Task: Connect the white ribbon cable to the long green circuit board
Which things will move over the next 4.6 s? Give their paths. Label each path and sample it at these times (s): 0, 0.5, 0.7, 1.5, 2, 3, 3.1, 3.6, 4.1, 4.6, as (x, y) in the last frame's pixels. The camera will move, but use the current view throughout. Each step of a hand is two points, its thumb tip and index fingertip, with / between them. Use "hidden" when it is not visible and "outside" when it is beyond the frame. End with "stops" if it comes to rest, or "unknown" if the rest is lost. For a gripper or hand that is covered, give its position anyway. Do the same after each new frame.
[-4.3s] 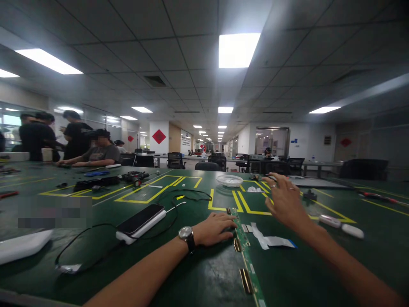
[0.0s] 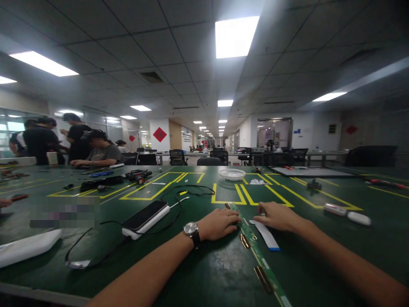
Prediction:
long green circuit board: (253, 246) (253, 247) (253, 247) (253, 248) (253, 249) (252, 251) (251, 252) (251, 249) (238, 222) (243, 216)
white ribbon cable: (266, 235) (266, 235) (266, 234) (279, 240) (277, 241) (271, 238) (270, 238) (272, 234) (286, 236) (286, 236)
left hand: (237, 229)/(243, 223) (237, 230)/(242, 224) (237, 230)/(242, 225) (237, 230)/(242, 225) (237, 230)/(243, 225) (237, 230)/(245, 227) (237, 231)/(244, 227) (238, 228)/(245, 224) (234, 217)/(238, 214) (235, 223)/(238, 222)
right hand: (254, 217)/(260, 215) (258, 209)/(263, 211) (258, 215)/(264, 216) (256, 224)/(253, 224) (251, 225)/(251, 224) (250, 226)/(250, 225) (250, 225)/(250, 224) (254, 216)/(248, 218) unknown

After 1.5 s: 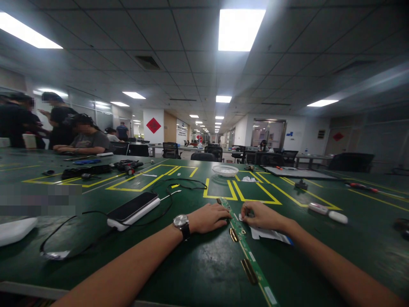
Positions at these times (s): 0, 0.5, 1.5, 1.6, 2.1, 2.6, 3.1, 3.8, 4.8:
long green circuit board: (242, 241) (242, 242) (240, 244) (239, 245) (239, 242) (228, 217) (234, 211) (234, 210) (240, 241)
white ribbon cable: (267, 235) (266, 235) (260, 232) (259, 233) (262, 228) (275, 231) (275, 231) (275, 231) (277, 234)
left hand: (227, 223)/(233, 219) (227, 223)/(233, 220) (227, 224)/(235, 221) (227, 224)/(234, 221) (228, 222)/(235, 219) (225, 211)/(229, 209) (226, 217)/(228, 216) (226, 216)/(228, 215) (231, 224)/(237, 218)

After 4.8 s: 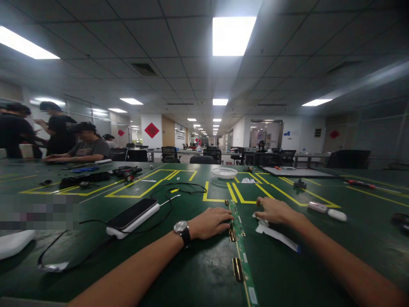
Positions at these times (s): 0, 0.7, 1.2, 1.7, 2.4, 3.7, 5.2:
long green circuit board: (240, 244) (240, 245) (240, 243) (239, 244) (235, 212) (230, 215) (251, 240)
white ribbon cable: (276, 235) (270, 238) (269, 238) (265, 234) (275, 233) (275, 233) (270, 232)
left hand: (230, 227)/(237, 221) (231, 229)/(238, 224) (231, 230)/(238, 224) (230, 229)/(239, 225) (226, 214)/(229, 214) (226, 215)/(229, 213) (234, 233)/(243, 227)
right hand: (254, 213)/(256, 208) (245, 222)/(241, 216) (245, 222)/(239, 216) (243, 222)/(238, 218) (258, 208)/(254, 209) (244, 213)/(240, 212) (250, 221)/(245, 217)

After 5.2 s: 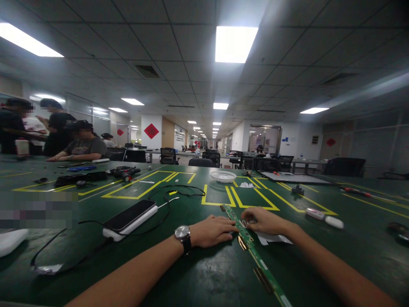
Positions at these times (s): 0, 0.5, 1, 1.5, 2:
long green circuit board: (249, 246) (248, 246) (246, 244) (218, 233) (225, 229)
left hand: (233, 238)/(241, 232) (233, 238)/(242, 232) (229, 224)/(235, 220) (224, 223)/(228, 220) (225, 231)/(232, 225)
right hand: (249, 227)/(244, 222) (249, 227)/(240, 221) (247, 223)/(232, 222) (249, 217)/(240, 212) (255, 225)/(244, 214)

